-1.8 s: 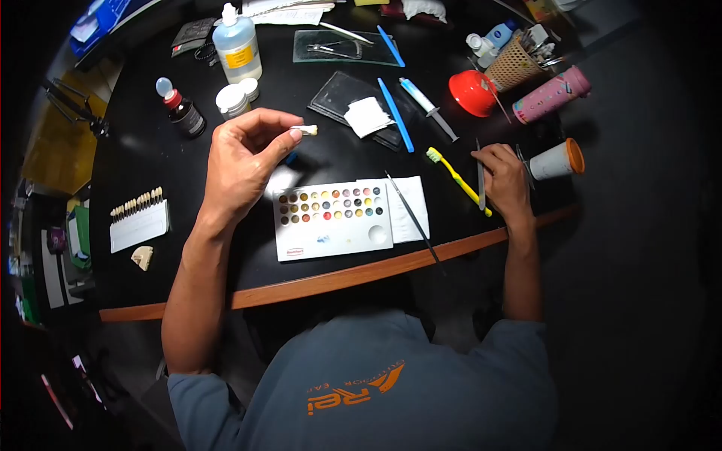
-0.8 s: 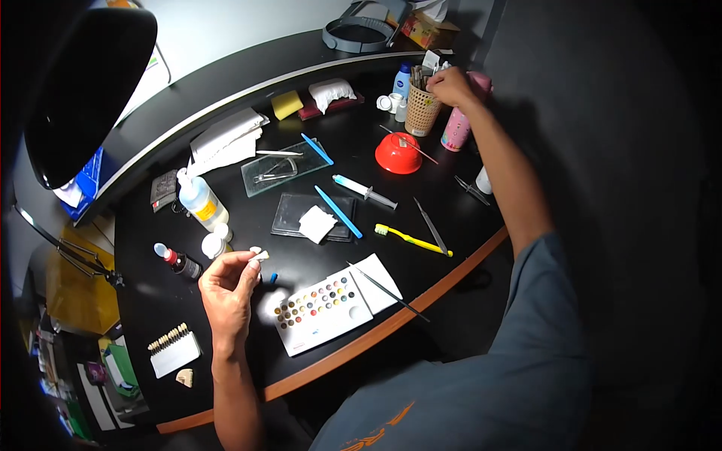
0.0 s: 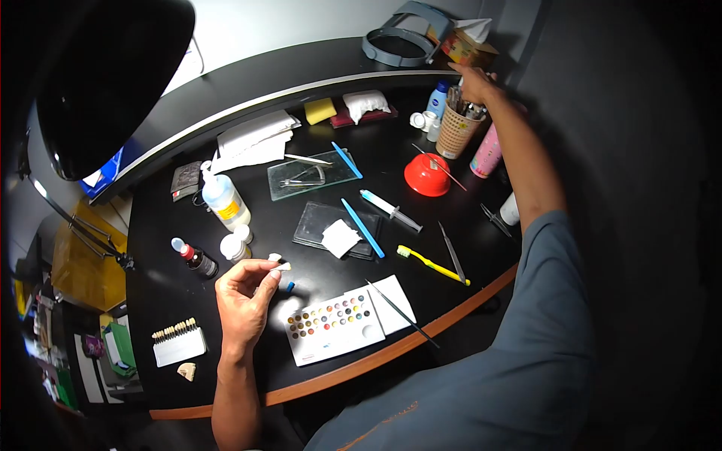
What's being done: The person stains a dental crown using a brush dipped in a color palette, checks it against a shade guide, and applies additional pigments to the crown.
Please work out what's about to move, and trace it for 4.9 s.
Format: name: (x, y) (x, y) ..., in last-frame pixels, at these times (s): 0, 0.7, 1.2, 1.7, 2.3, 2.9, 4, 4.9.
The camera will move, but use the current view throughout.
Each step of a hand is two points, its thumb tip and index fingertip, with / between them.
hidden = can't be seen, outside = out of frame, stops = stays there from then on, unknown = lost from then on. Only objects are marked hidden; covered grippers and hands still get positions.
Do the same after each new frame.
small ivory dental crown on a die: (284, 267) (280, 265) (280, 267) (281, 264) (283, 265) (277, 262) (276, 262) (296, 288)
thin black-handled brush: hidden hidden (464, 273) (430, 394) (413, 296) (416, 299) (340, 250) (343, 297)
left hand: (278, 275)/(276, 268) (274, 271)/(273, 264) (273, 273)/(271, 261) (272, 270)/(271, 258) (275, 271)/(273, 258) (270, 269)/(268, 256) (269, 264)/(269, 255) (289, 292)/(290, 284)
right hand: (466, 95)/(449, 64) (482, 56)/(480, 30) (477, 204)/(478, 162) (429, 369)/(422, 366) (385, 301)/(387, 301) (388, 302)/(392, 302) (309, 249)/(317, 242) (318, 295)/(324, 290)

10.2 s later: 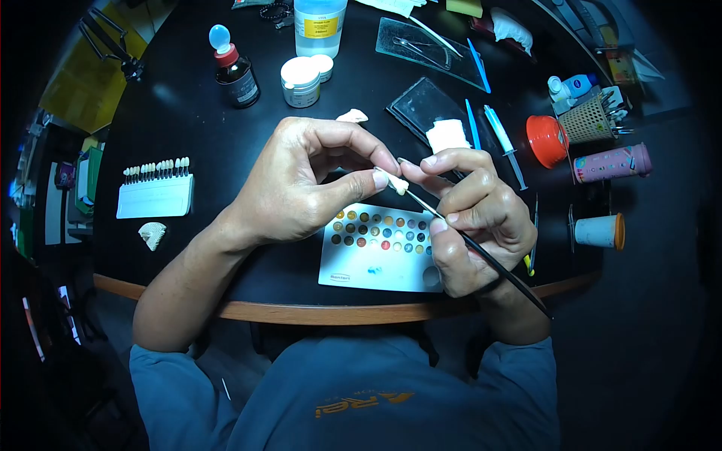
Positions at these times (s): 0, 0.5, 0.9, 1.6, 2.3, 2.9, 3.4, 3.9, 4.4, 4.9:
small ivory dental crown on a die: (399, 185) (399, 185) (398, 187) (399, 186) (389, 167) (381, 149) (376, 146) (375, 151) (346, 106) (280, 37)
thin black-handled brush: (479, 249) (482, 244) (481, 240) (480, 243) (606, 247) hidden hidden hidden hidden (586, 181)
left hand: (381, 182)/(387, 175) (379, 185)/(389, 174) (380, 185)/(389, 175) (378, 184)/(384, 174) (374, 166)/(383, 159) (369, 149)/(374, 143) (371, 144)/(373, 140) (369, 150)/(371, 144) (332, 106)/(338, 95) (259, 51)/(263, 30)
right hand: (432, 221)/(454, 225) (444, 218)/(457, 219) (440, 217)/(461, 220) (436, 221)/(457, 225) (637, 181)/(585, 116) unknown

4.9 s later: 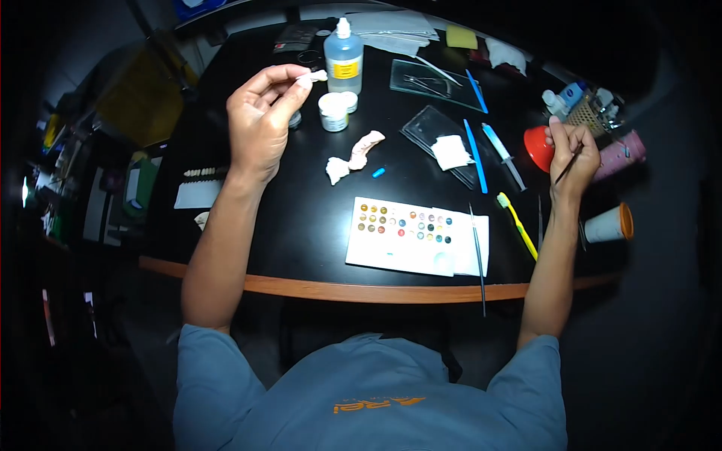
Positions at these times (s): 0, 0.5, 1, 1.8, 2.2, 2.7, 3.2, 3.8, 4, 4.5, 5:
small ivory dental crown on a die: (318, 76) (217, 56) (181, 81) hidden hidden (168, 107) (182, 108) (174, 104) (168, 99) (396, 159) (407, 179)
thin black-handled brush: (569, 165) (539, 168) (471, 212) (228, 173) (234, 160) (194, 165) (209, 142) (202, 132) (271, 174) (483, 155) (469, 164)
tooth shade guide tab: hidden hidden hidden hidden hidden hidden (205, 150) (187, 145) (223, 169) (429, 141) (416, 146)
left hand: (306, 84)/(307, 71) (201, 70)/(208, 58) (170, 97)/(171, 87) (123, 115)/(123, 107) (133, 109)/(134, 100) (165, 115)/(164, 110) (179, 115)/(179, 110) (170, 111)/(169, 106) (162, 108)/(163, 101) (385, 156)/(390, 147) (397, 176)/(403, 172)
right hand: (553, 117)/(568, 147) (520, 125)/(535, 148) (438, 154)/(455, 165) (221, 170)/(214, 162) (226, 156)/(220, 153) (199, 174)/(198, 164) (205, 144)/(214, 134) (194, 138)/(197, 129) (243, 170)/(251, 161) (443, 139)/(457, 135) (430, 144)/(447, 142)

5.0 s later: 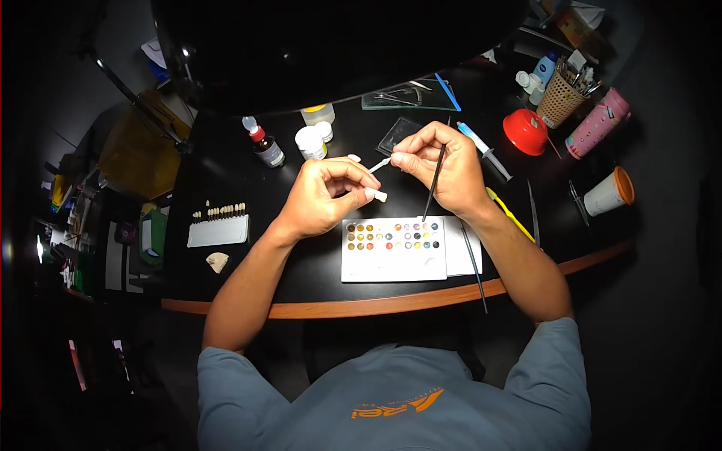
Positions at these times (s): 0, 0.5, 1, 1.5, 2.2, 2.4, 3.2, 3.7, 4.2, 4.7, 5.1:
small ivory dental crown on a die: (380, 196) (389, 202) (370, 184) (369, 185) (362, 194) stops
thin black-handled brush: (437, 169) (433, 186) (445, 184) (423, 195) (416, 199) stops
tooth shade guide tab: (382, 163) (384, 162) (393, 170) (389, 180) (381, 191) (377, 191) (377, 194) (376, 193) (377, 194) (376, 195) (384, 193)
left hand: (371, 196)/(376, 190) (379, 204)/(383, 196) (360, 185)/(364, 180) (358, 184)/(361, 180) (356, 196)/(357, 189) stops
right hand: (395, 159)/(411, 154) (387, 168)/(393, 161) (400, 173)/(400, 168) (397, 186)/(383, 178) (389, 192)/(375, 187) (386, 193)/(377, 184) (386, 196)/(383, 188) (385, 194)/(383, 187) (386, 195)/(384, 188) (385, 195)/(383, 188) (392, 194)/(390, 186)

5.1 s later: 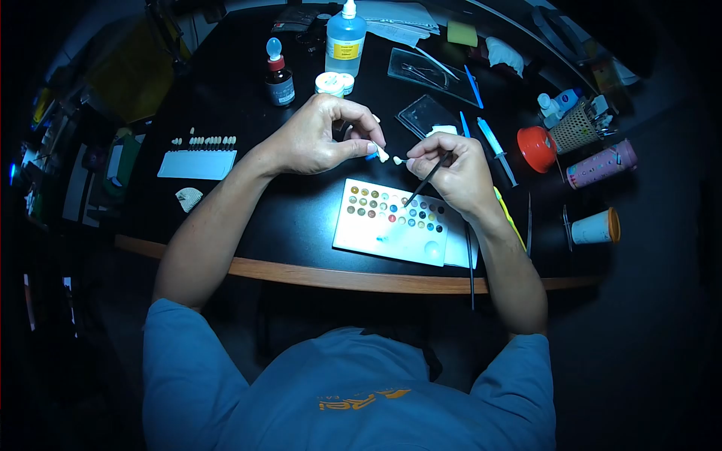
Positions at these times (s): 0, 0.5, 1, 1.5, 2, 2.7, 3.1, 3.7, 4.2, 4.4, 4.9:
small ivory dental crown on a die: (382, 156) (390, 133) (398, 139) (398, 140) (401, 144) (401, 142) (400, 148) (404, 143) (400, 126) stops
thin black-handled brush: (429, 177) (438, 175) (437, 179) (438, 181) (437, 183) (438, 181) (435, 183) (442, 181) (502, 142) (486, 138) (461, 134)
left hand: (373, 152)/(375, 147) (382, 131)/(389, 122) (387, 138)/(393, 129) (391, 147)/(394, 135) (387, 148)/(391, 141) (389, 148)/(393, 141) (386, 150)/(391, 147) (386, 151)/(391, 145) (380, 132)/(389, 128) (381, 130)/(388, 129) (378, 132)/(383, 129)
right hand: (410, 164)/(409, 156) (406, 153)/(409, 144) (403, 154)/(405, 137) (404, 155)/(406, 139) (404, 156)/(403, 143) (406, 153)/(405, 141) (403, 159)/(402, 148) (409, 154)/(409, 140) (493, 123)/(487, 108) (490, 134)/(482, 124) (476, 138)/(472, 125)

